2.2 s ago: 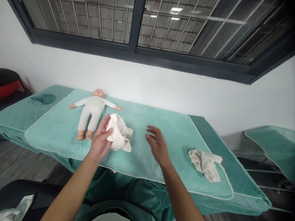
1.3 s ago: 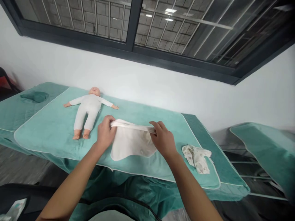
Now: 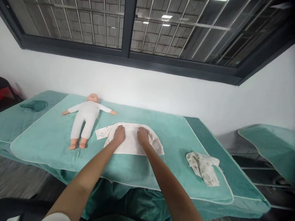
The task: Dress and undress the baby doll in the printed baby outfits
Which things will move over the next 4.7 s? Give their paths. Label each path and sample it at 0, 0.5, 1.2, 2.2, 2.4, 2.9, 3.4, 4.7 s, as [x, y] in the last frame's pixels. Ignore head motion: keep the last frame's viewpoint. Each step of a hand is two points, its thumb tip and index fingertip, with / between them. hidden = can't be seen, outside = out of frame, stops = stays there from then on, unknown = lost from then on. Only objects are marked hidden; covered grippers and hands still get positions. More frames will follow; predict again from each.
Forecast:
printed white baby shirt: [131, 139] [129, 133] [128, 134] [130, 135] [130, 135] [131, 136] [129, 134] [126, 134]
left hand: [123, 131]/[126, 129] [123, 124]/[122, 120] [119, 137]/[119, 139] [118, 140]/[116, 145] [118, 140]/[116, 144] [118, 140]/[116, 144] [116, 139]/[117, 140] [105, 131]/[108, 128]
right hand: [139, 131]/[138, 128] [138, 128]/[139, 122] [139, 136]/[137, 133] [156, 140]/[156, 140] [157, 137]/[158, 138] [161, 138]/[160, 133] [135, 134]/[134, 129] [130, 135]/[130, 130]

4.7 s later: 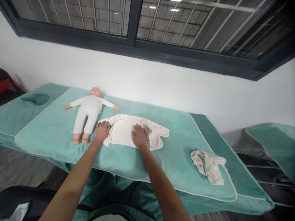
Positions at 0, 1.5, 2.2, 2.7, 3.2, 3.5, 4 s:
baby doll: [90, 107] [87, 107] [122, 117] [140, 132] [142, 130] stops
printed white baby shirt: [129, 131] [131, 131] [131, 131] [131, 131] [131, 131] [115, 130] [119, 132]
left hand: [108, 126]/[111, 124] [85, 109]/[87, 110] unknown

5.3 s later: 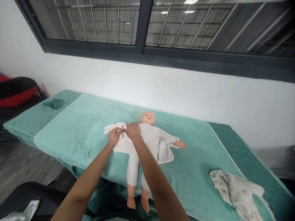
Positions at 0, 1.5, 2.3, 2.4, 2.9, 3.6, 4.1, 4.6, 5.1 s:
baby doll: [146, 137] [141, 139] [138, 139] [138, 139] [138, 139] [133, 133] [129, 133] [135, 141] [133, 139]
printed white baby shirt: [123, 141] [126, 136] [131, 133] [131, 134] [132, 130] [148, 146] [146, 144] [145, 141] [132, 139]
left hand: [122, 130]/[122, 130] [132, 120]/[131, 121] [129, 147]/[127, 142] [127, 147]/[127, 144] [137, 138]/[139, 138] [152, 130]/[157, 130] [147, 127]/[152, 128] [151, 129]/[155, 129] [141, 127]/[139, 125]
right hand: [125, 129]/[128, 127] [150, 136]/[153, 129] [147, 135]/[148, 130] [148, 135]/[148, 130] [148, 135]/[148, 134] [164, 141]/[166, 139] [172, 134]/[170, 137] [151, 138]/[152, 133] [136, 148]/[132, 141]

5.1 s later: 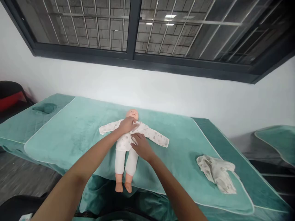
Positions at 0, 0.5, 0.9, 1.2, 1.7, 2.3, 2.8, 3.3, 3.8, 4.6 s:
printed white baby shirt: [130, 134] [129, 135] [129, 134] [130, 134] [133, 133] [135, 130] stops
printed white baby pants: [217, 171] [217, 171] [217, 171] [217, 171] [217, 171] [217, 171] [217, 165] [201, 150] [149, 159] [128, 174]
left hand: [137, 124]/[135, 123] [134, 124]/[137, 123] [127, 120]/[130, 119] [128, 122]/[131, 121] [124, 129]/[124, 127] [112, 144]/[113, 142] unknown
right hand: [133, 144]/[130, 137] [134, 149]/[131, 146] [136, 132]/[135, 133] [132, 125]/[131, 122] [143, 135]/[143, 134] [162, 160]/[162, 158] [207, 169]/[215, 166] [221, 148]/[215, 147] [140, 175]/[137, 172] [131, 162]/[130, 155]

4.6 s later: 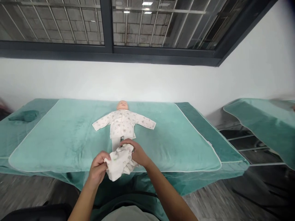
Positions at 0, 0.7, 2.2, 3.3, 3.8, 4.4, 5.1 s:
printed white baby pants: [121, 162] [118, 156] [116, 168] [123, 156] [130, 157] [128, 151] [124, 154]
left hand: [109, 161]/[108, 158] [114, 141]/[113, 140] [121, 146]/[122, 147] [125, 137]/[128, 135] [128, 145]/[130, 139] [124, 136]/[125, 133] [126, 135]/[124, 135]
right hand: [123, 152]/[121, 146] [125, 141]/[123, 139] [126, 158]/[123, 158] [136, 136]/[135, 135] unknown

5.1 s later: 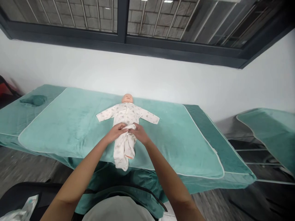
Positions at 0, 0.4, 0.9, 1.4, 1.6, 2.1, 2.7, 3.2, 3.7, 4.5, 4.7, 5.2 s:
printed white baby pants: [124, 147] [123, 146] [124, 147] [123, 145] [125, 145] [124, 145] [125, 150] [125, 156] [121, 157] [118, 142] [118, 142] [118, 146]
left hand: [129, 129]/[127, 129] [126, 129]/[125, 128] [126, 129]/[125, 130] [123, 129]/[123, 127] [124, 131]/[125, 130] [123, 132]/[124, 130] [122, 146]/[121, 145] [118, 158]/[117, 157] unknown
right hand: [128, 130]/[129, 130] [128, 131]/[128, 131] [127, 130]/[128, 130] [124, 136]/[124, 132] [128, 131]/[127, 129] [125, 133]/[125, 130] [127, 135]/[125, 135] [127, 138]/[124, 137] [121, 146]/[122, 146] [123, 131]/[121, 131] [124, 131]/[121, 128] [120, 141]/[123, 135]

